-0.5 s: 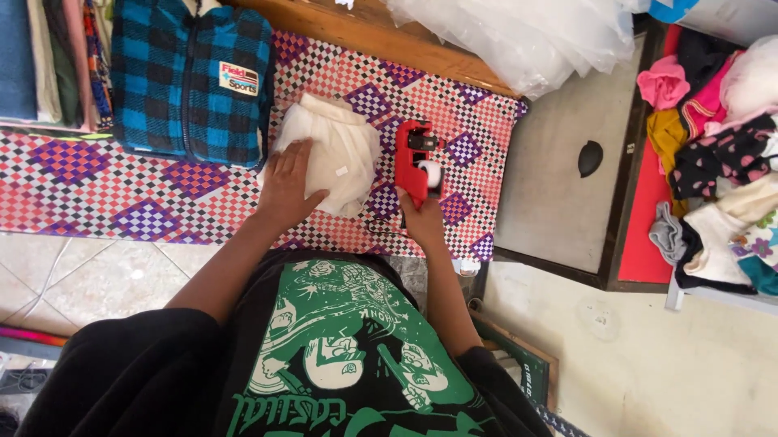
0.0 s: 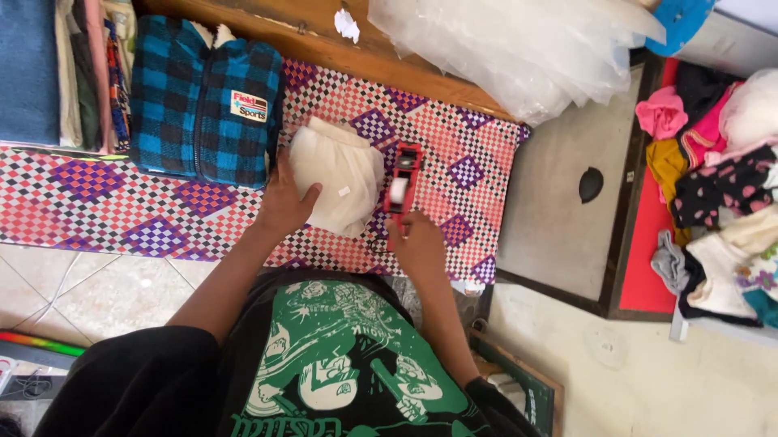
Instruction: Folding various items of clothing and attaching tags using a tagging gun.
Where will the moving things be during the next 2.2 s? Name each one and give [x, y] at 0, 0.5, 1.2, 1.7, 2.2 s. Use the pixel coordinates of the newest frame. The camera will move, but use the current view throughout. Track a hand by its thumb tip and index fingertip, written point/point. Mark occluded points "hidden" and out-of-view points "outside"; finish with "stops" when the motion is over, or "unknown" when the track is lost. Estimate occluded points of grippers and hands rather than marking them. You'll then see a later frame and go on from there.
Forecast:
folded white skirt: [337, 176] [334, 180] [157, 117] outside outside
left hand: [316, 184]/[288, 149] [325, 190]/[291, 156] [124, 126]/[150, 123] outside outside
right hand: [383, 222]/[397, 225] [343, 222]/[364, 200] [173, 158]/[217, 118] outside outside

